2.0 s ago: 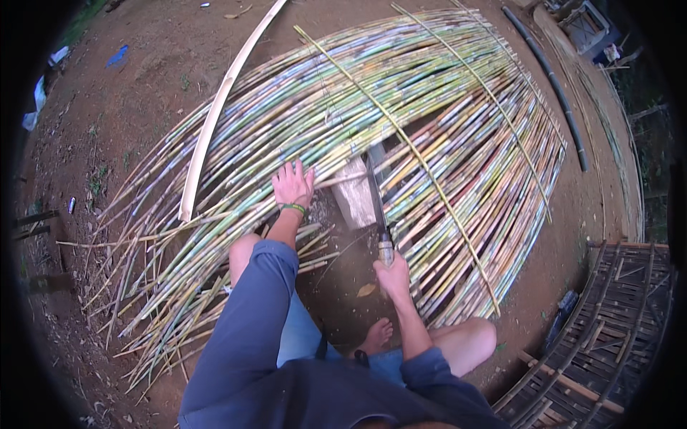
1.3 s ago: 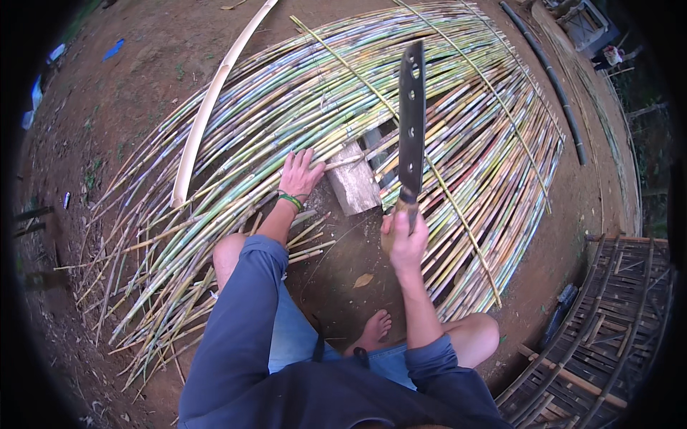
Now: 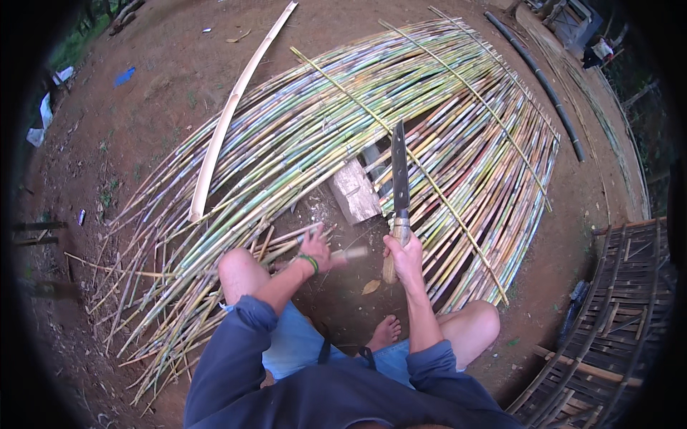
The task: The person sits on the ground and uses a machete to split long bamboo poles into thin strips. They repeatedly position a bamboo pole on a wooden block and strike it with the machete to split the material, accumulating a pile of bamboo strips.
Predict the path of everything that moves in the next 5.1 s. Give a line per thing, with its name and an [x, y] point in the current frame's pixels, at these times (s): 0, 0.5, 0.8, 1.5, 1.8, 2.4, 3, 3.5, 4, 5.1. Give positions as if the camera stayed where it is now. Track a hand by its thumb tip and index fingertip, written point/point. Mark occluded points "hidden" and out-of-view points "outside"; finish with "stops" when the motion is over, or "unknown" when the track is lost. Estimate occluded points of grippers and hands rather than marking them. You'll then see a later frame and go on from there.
machete with perforated blade: [401, 198] [382, 203] [398, 125] [448, 52] [361, 189] [367, 178] [365, 200] [366, 194] [370, 191] [363, 183]
thin brownish bamboo pole: [333, 257] [319, 282] stops
left hand: [342, 259]/[325, 252] [315, 175]/[301, 157] [312, 181]/[302, 162] [310, 183]/[300, 164] [311, 180]/[300, 160] [317, 175]/[305, 155] [322, 187]/[303, 163] [325, 192]/[303, 161] [325, 202]/[307, 166] [308, 198]/[291, 175]
right hand: [387, 233]/[390, 237] [376, 233]/[378, 240] [403, 173]/[387, 180] [434, 112]/[397, 124] [366, 206]/[363, 227] [369, 181]/[371, 200] [367, 200]/[365, 228] [370, 212]/[373, 237] [369, 200]/[375, 214] [368, 192]/[372, 216]

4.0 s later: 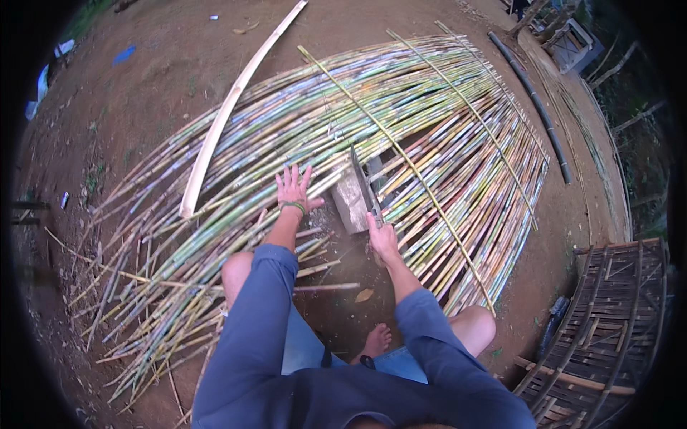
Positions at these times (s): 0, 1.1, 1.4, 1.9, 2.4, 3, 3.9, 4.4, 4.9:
machete with perforated blade: [368, 201] [360, 192] [397, 141] [362, 151] [370, 199] [427, 175] [361, 225] [340, 249] [341, 247]
left hand: [320, 207]/[305, 170] [302, 203]/[286, 178] [301, 205]/[286, 185] [296, 203]/[285, 183] [299, 200]/[291, 188] [287, 191]/[280, 187] unknown
right hand: [367, 209]/[370, 223] [366, 201]/[366, 225] [395, 176]/[380, 194] [366, 170]/[362, 193] [375, 213]/[375, 237] [432, 203]/[412, 225] [362, 250]/[373, 264] [354, 276]/[362, 262] [360, 277]/[364, 262]

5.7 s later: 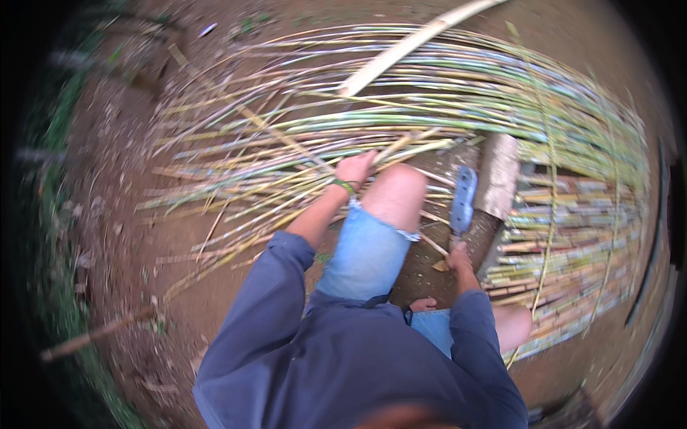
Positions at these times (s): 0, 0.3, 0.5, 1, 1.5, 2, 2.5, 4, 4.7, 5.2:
machete with perforated blade: [462, 214] [455, 212] [451, 213] [455, 226] stops
wooden chopping block: [497, 176] [497, 176] [497, 176] [497, 176] [499, 175] [498, 173] [494, 173] [496, 159] [499, 143] [501, 147]
left hand: [373, 168]/[374, 156] [362, 163]/[363, 142] [372, 140]/[372, 117] [432, 133]/[430, 103] [455, 135]/[456, 105] [443, 128]/[448, 98] [455, 129]/[439, 98] [462, 137]/[454, 122] [463, 141]/[454, 118] [494, 109]/[497, 96]
right hand: [451, 255]/[461, 247] [447, 250]/[457, 244] [441, 251]/[453, 244] [449, 248]/[465, 248] [484, 193]/[486, 220] [483, 192]/[478, 215] [477, 193]/[475, 214] [474, 176]/[489, 203] [482, 165]/[491, 187] [486, 168]/[490, 188]

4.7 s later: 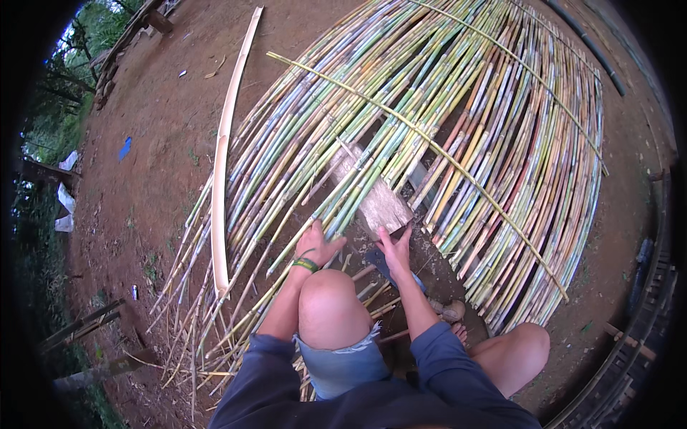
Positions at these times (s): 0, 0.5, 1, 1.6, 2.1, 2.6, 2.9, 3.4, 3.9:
left hand: [343, 239]/[320, 225] [339, 168]/[328, 153] [328, 152]/[325, 150] [320, 160]/[322, 154] [324, 177]/[324, 151] [346, 182]/[324, 158] [371, 232]/[346, 176] [368, 195]/[340, 176] [355, 188]/[339, 175]
right hand: [380, 228]/[409, 219] [384, 227]/[410, 220] [382, 226]/[414, 217] [388, 219]/[411, 214] [367, 255]/[387, 239] [381, 260]/[390, 223] [388, 253]/[395, 217] [421, 314]/[437, 297] [427, 312]/[438, 296]

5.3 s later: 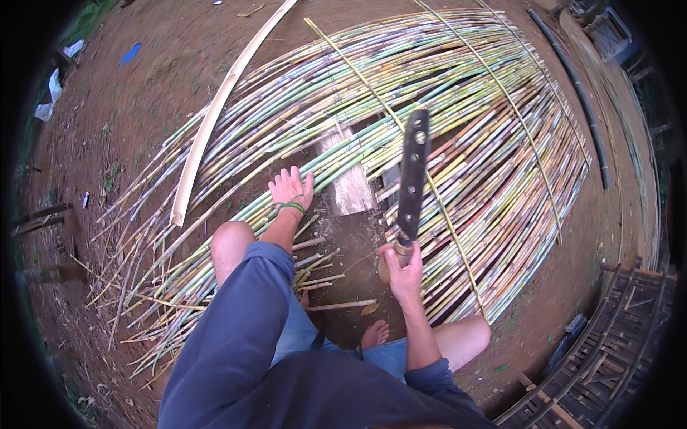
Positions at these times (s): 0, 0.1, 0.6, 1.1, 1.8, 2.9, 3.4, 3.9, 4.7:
machete with perforated blade: [410, 209] [415, 206] [410, 121] [387, 164] [489, 77] [423, 156] [424, 152] [416, 160] [517, 95]
left hand: [309, 175]/[294, 175] [311, 176]/[296, 175] [310, 176]/[295, 176] [307, 174]/[293, 172] [307, 179]/[294, 179] [299, 197]/[310, 169] [301, 190]/[305, 181] [291, 196]/[292, 188] [299, 189]/[288, 178]
right hand: [386, 250]/[396, 235] [392, 251]/[401, 237] [412, 184]/[403, 186] [398, 190]/[393, 218] [478, 139]/[431, 147] [422, 191]/[404, 205] [423, 184]/[405, 202] [420, 179]/[403, 205] [495, 148]/[446, 152]

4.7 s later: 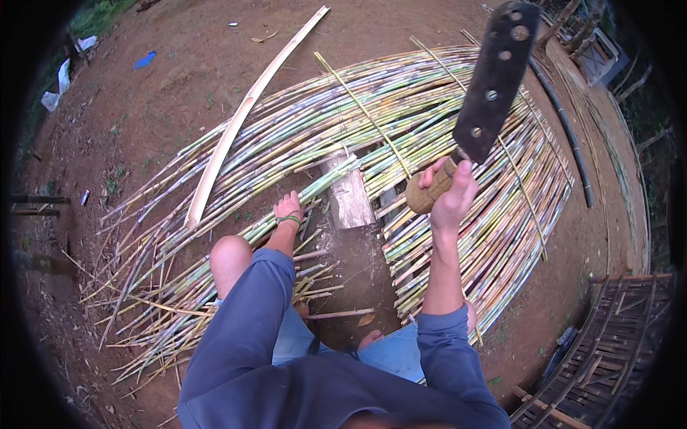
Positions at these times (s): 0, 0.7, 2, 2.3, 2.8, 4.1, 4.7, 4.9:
machete with perforated blade: [480, 123] [446, 119] [348, 274] [354, 270] stops
panel of lashed bamboo poles: [399, 156] [399, 156] [399, 156] [399, 156] [415, 179] [407, 175] [402, 182] [396, 170]
bunch of green bamboo poles: [265, 225] [248, 223] [272, 224] [272, 224] [272, 224] [272, 224] hidden hidden
left hand: [303, 206]/[294, 195] [257, 214]/[256, 210] [295, 201]/[282, 198] [307, 181]/[294, 155] [319, 171]/[300, 148] [311, 163]/[305, 158] [309, 190]/[297, 186] [310, 199]/[297, 194]
right hand: [468, 162]/[434, 168] [441, 145]/[415, 163] [349, 307]/[363, 300] [350, 287]/[367, 281] [401, 248]/[429, 253] [423, 254]/[428, 262] [413, 268]/[424, 275] [409, 268]/[422, 277]

